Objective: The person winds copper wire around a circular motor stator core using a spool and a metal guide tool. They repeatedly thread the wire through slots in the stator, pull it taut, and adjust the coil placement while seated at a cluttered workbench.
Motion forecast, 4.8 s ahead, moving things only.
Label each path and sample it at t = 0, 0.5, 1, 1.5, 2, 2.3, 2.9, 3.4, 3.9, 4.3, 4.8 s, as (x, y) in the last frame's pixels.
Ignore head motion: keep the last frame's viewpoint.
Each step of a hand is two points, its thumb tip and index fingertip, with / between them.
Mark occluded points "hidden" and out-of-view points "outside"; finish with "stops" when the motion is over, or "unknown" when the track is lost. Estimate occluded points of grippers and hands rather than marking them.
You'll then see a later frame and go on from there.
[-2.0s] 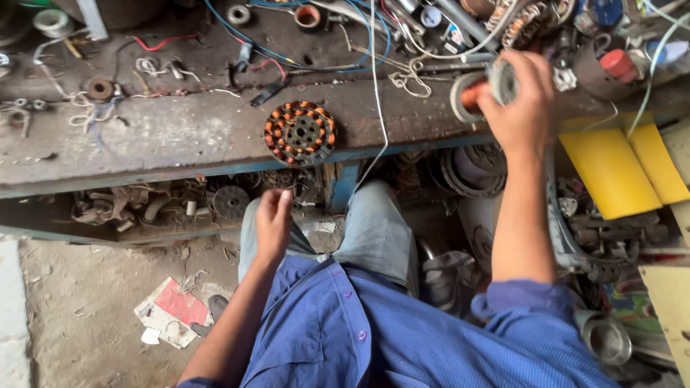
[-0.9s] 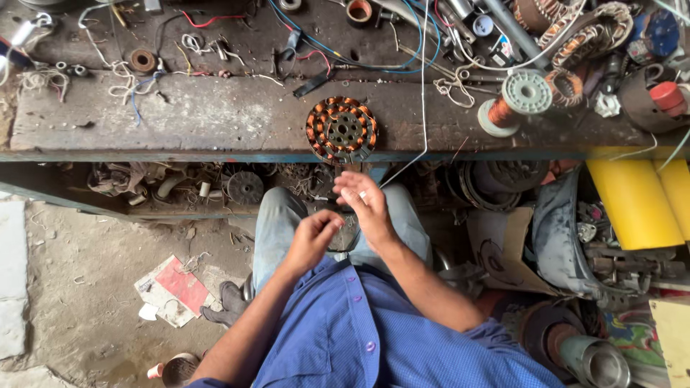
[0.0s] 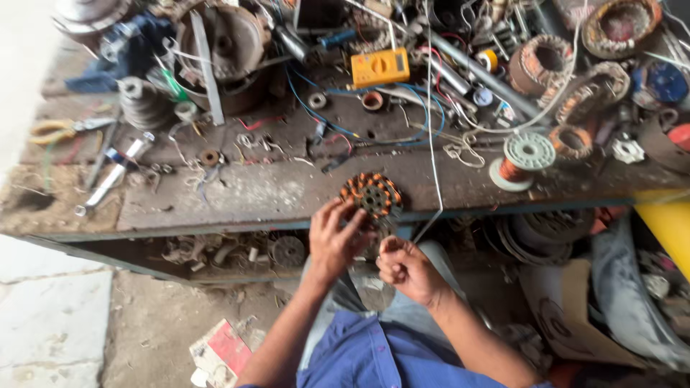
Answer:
thin copper wire strand: (381, 239) (379, 239) (397, 247) (390, 236) (382, 242) (380, 242) (402, 250) (359, 289) (374, 252) (380, 243) (370, 248)
left hand: (371, 235)/(363, 210) (263, 183)/(253, 180) (278, 200)/(267, 204) (264, 192)/(252, 206) (267, 192)/(257, 206) (262, 200)/(248, 215) (259, 201)/(245, 216) (261, 194)/(249, 209) (257, 194)/(250, 207) stops
right hand: (388, 256)/(387, 253) (401, 249)/(378, 242) (402, 253)/(400, 273) (403, 251)/(389, 248) (391, 243)/(381, 247) (389, 244)/(380, 248) (412, 249)/(404, 251) (374, 297)/(363, 293) (377, 285)/(375, 251) (386, 249)/(380, 248) (377, 255)/(369, 253)

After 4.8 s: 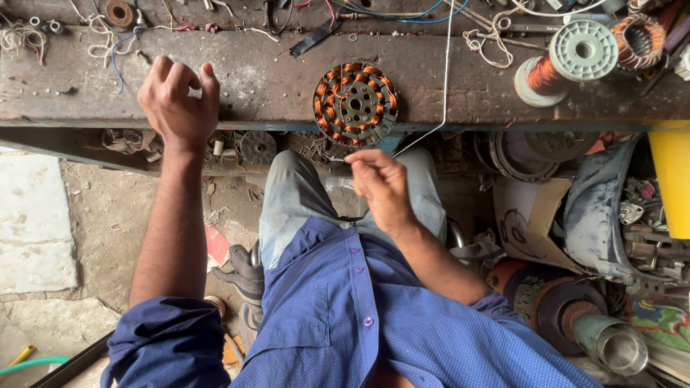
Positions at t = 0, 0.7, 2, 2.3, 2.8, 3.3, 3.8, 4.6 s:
thin copper wire strand: (351, 157) (348, 168) (359, 157) (339, 165) (352, 157) (334, 160) (354, 172) (340, 183)
right hand: (359, 166)/(350, 164) (353, 176)/(346, 173) (413, 175)/(360, 155) (357, 162)/(336, 175) (372, 147)/(344, 164) (349, 151)/(331, 169) (356, 177)/(351, 187) (348, 188)/(335, 201)

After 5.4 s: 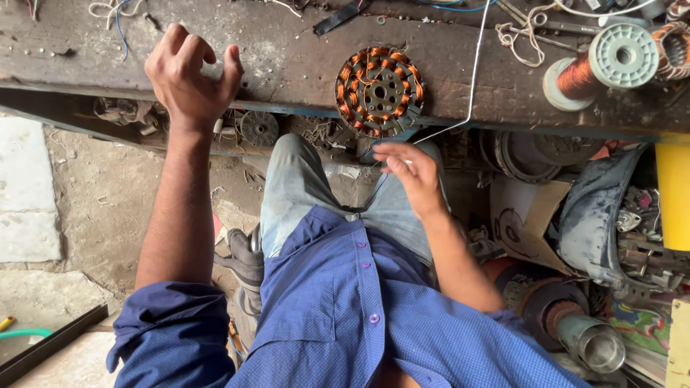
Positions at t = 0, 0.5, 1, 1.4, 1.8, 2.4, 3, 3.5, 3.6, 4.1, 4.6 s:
thin copper wire strand: (377, 149) (388, 143) (340, 159) (386, 154) (386, 165) (349, 153) (383, 134) (388, 126) (387, 134) (350, 144) (379, 134)
left hand: (227, 48)/(208, 65) (219, 41)/(205, 60) (215, 40)/(204, 60) (213, 40)/(203, 58) (213, 38)/(204, 59) (214, 31)/(203, 53) (214, 29)/(206, 50) (215, 24)/(202, 47) (213, 28)/(202, 49) (213, 26)/(203, 50) (208, 37)/(202, 58)
right hand: (388, 162)/(382, 147) (397, 150)/(387, 149) (347, 163)/(335, 164) (396, 163)/(385, 160) (397, 174)/(386, 171) (340, 181)/(342, 151) (387, 146)/(383, 140) (392, 135)/(386, 137) (392, 141)/(384, 142) (348, 150)/(344, 153) (381, 141)/(377, 137)

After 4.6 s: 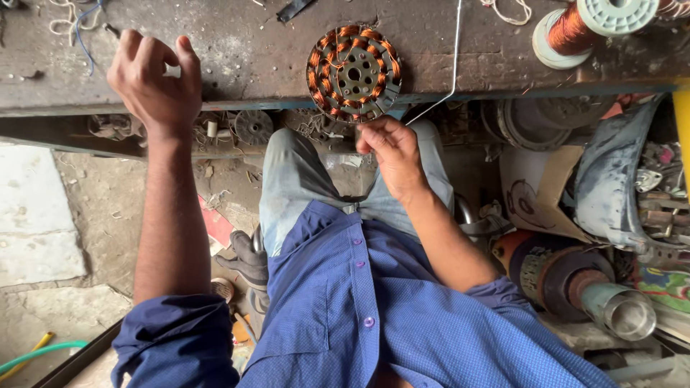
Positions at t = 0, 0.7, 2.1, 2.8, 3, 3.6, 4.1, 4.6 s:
thin copper wire strand: (361, 125) (373, 128) (365, 147) (341, 138) (342, 130) (378, 129) (323, 134) (342, 137)
right hand: (364, 132)/(360, 129) (382, 135)/(371, 136) (373, 156)/(362, 153) (337, 170)/(332, 145) (357, 142)/(348, 124) (381, 139)/(368, 136) (326, 141)/(316, 135) (346, 153)/(335, 141)

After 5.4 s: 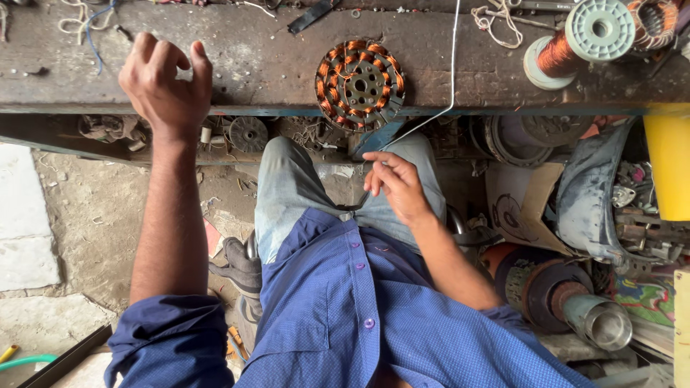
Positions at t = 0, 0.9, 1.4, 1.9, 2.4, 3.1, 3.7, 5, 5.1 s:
thin copper wire strand: (371, 157) (337, 157) (392, 151) (346, 131) (334, 143) (381, 147) (366, 164) (366, 141) (370, 142)
right hand: (375, 165)/(363, 156) (342, 170)/(329, 159) (373, 193)/(391, 154) (352, 134)/(335, 142) (336, 149)/(327, 149) (387, 154)/(379, 154) (374, 170)/(364, 168) (374, 150)/(366, 144) (378, 152)/(369, 146)

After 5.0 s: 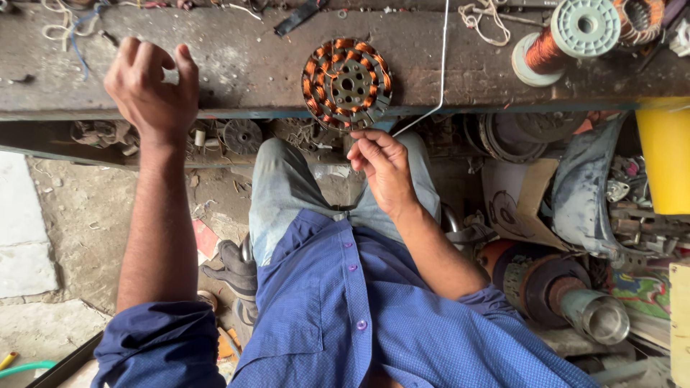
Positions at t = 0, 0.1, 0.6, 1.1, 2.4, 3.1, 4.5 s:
thin copper wire strand: (356, 134) (360, 135) (326, 145) (335, 146) (347, 137) (362, 133) (362, 134)
right hand: (363, 143)/(355, 137) (368, 145)/(358, 139) (336, 154)/(322, 148) (349, 163)/(347, 136) (350, 154)/(348, 139) (366, 142)/(361, 138) (366, 143)/(359, 135)

